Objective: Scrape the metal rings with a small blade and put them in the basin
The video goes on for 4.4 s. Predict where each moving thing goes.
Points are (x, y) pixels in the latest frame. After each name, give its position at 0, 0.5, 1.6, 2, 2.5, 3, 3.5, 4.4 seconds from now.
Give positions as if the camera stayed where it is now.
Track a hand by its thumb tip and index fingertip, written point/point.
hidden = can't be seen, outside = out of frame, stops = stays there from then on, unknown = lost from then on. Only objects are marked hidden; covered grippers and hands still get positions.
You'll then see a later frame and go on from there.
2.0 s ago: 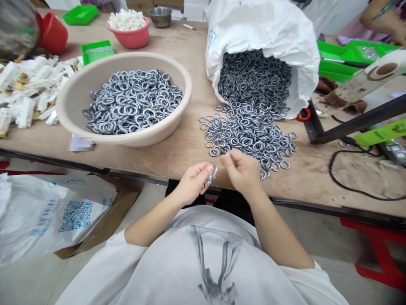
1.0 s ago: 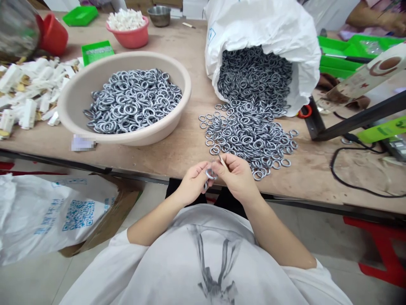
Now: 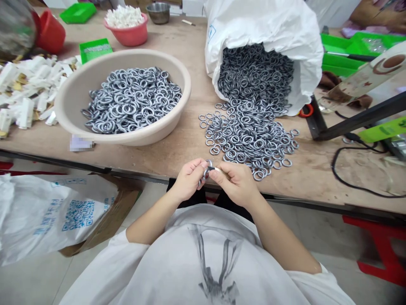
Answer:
small blade with white handle: (215, 169) (212, 151) (229, 161) (222, 169) (216, 173) (216, 174) (216, 153) (231, 164)
bunch of metal rings: (207, 169) (198, 171) (209, 182) (207, 172) (209, 172) (210, 173) (177, 131) hidden
left hand: (210, 162)/(206, 174) (200, 161)/(202, 163) (219, 168)/(220, 182) (214, 161)/(210, 174) (214, 162)/(209, 174) (216, 163)/(209, 175) (175, 130)/(180, 130) (218, 161)/(211, 176)
right hand: (208, 171)/(223, 184) (214, 152)/(216, 152) (216, 164)/(213, 169) (213, 170)/(218, 173) (209, 176)/(225, 183) (207, 177)/(225, 186) (211, 157)/(216, 153) (217, 163)/(215, 160)

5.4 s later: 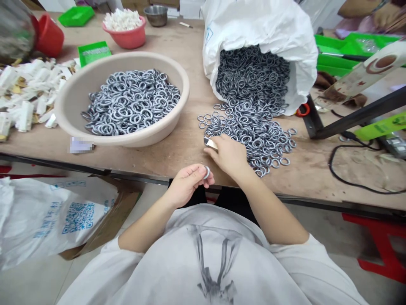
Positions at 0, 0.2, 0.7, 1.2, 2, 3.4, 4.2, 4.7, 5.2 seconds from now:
small blade with white handle: (211, 143) (206, 143) (218, 157) (218, 152) (202, 130) (214, 172) (208, 150) (222, 158) (212, 170)
bunch of metal rings: (206, 172) (192, 167) (201, 168) (205, 174) (181, 167) (203, 172) (185, 170) (206, 164) (205, 168)
left hand: (208, 168)/(209, 177) (197, 163)/(201, 159) (206, 157)/(203, 173) (208, 164)/(203, 180) (183, 151)/(182, 159) (205, 161)/(201, 176) (190, 156)/(191, 160) (208, 160)/(206, 172) (205, 164)/(201, 175)
right hand: (207, 147)/(212, 148) (208, 146)/(208, 148) (208, 161)/(209, 165) (212, 156)/(218, 166) (202, 132)/(200, 125) (207, 173)/(214, 177) (206, 152)/(208, 152) (212, 157)/(218, 167) (206, 171)/(220, 182)

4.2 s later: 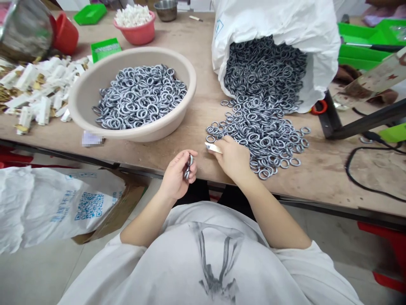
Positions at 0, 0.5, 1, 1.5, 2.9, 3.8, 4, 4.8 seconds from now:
small blade with white handle: (213, 147) (226, 155) (215, 167) (210, 149) (221, 147) (225, 152) (213, 167) (214, 142)
bunch of metal rings: (188, 166) (210, 161) (209, 164) (188, 170) (209, 181) (206, 166) (204, 166) (189, 170)
left hand: (194, 152)/(195, 156) (212, 156)/(210, 168) (209, 160)/(205, 171) (194, 158)/(199, 160) (212, 169)/(205, 183) (208, 157)/(206, 169) (209, 156)/(204, 168) (196, 157)/(197, 157)
right hand: (210, 149)/(213, 149) (215, 154)/(222, 164) (209, 168)/(224, 179) (210, 150)/(213, 149) (213, 152)/(223, 166) (212, 153)/(216, 160) (206, 167)/(219, 177) (215, 146)/(215, 147)

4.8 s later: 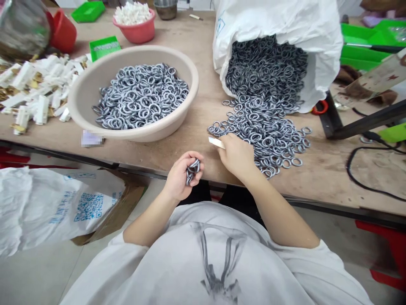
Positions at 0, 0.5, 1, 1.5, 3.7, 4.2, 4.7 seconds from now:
small blade with white handle: (216, 142) (228, 154) (217, 168) (227, 150) (248, 153) (229, 145) (234, 163)
bunch of metal rings: (192, 170) (210, 171) (207, 172) (201, 174) hidden hidden hidden
bunch of metal rings: hidden hidden hidden hidden (214, 131) (219, 149) (218, 158)
left hand: (200, 157)/(200, 157) (214, 158)/(212, 172) (214, 163)/(209, 171) (210, 164)/(209, 170) (213, 137)/(220, 130) (223, 156)/(225, 145) (226, 152)/(218, 162)
right hand: (217, 146)/(217, 147) (215, 158)/(219, 157) (211, 171)/(222, 182) (224, 152)/(230, 152) (242, 154)/(244, 165) (222, 148)/(222, 152) (227, 144)/(225, 153)

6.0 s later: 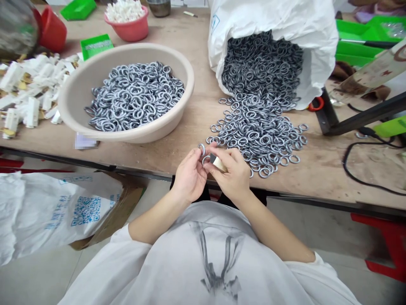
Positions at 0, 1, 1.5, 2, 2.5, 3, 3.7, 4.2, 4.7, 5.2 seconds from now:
small blade with white handle: (218, 163) (229, 159) (217, 169) (208, 140) (221, 152) (225, 160) (215, 167) (209, 139) (231, 152) (226, 153)
bunch of metal rings: (204, 156) (214, 167) (211, 166) (195, 161) (205, 160) (211, 167) (209, 169) (178, 154) (211, 157) (211, 161)
left hand: (201, 148)/(204, 152) (216, 155)/(217, 167) (212, 152)/(210, 170) (198, 151)/(202, 158) (204, 144)/(211, 153) (210, 149)/(211, 165) (213, 156)/(209, 169) (178, 144)/(177, 153) (215, 144)/(213, 154) (213, 151)/(212, 165)
right hand: (205, 163)/(208, 150) (219, 158)/(217, 159) (212, 171)/(219, 181) (211, 141)/(213, 140) (216, 149)/(213, 154) (208, 167)/(210, 156) (213, 165)/(225, 177) (212, 141)/(212, 139) (219, 149)/(217, 156) (218, 158)/(218, 161)

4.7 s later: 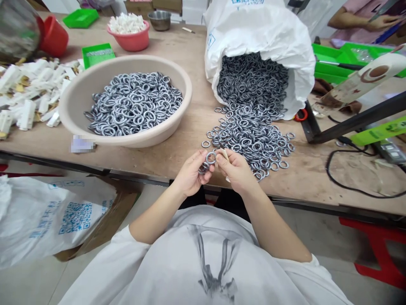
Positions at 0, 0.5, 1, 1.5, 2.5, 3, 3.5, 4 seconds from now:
small blade with white handle: (226, 158) (222, 158) (220, 155) (203, 144) (212, 166) (216, 150) (226, 155) (223, 163)
bunch of metal rings: (207, 162) (207, 166) (211, 179) (182, 165) (205, 166) (198, 171) (199, 167) (209, 171)
left hand: (211, 150)/(209, 159) (210, 156)/(208, 169) (211, 167)/(207, 181) (185, 156)/(182, 166) (209, 155)/(204, 168) (203, 158)/(197, 174) (204, 153)/(204, 160) (215, 163)/(211, 176)
right hand: (215, 154)/(213, 161) (214, 163)/(214, 166) (214, 160)/(224, 173) (203, 146)/(206, 145) (208, 167)/(218, 177) (207, 154)/(215, 160) (213, 152)/(214, 161) (212, 169)/(210, 160)

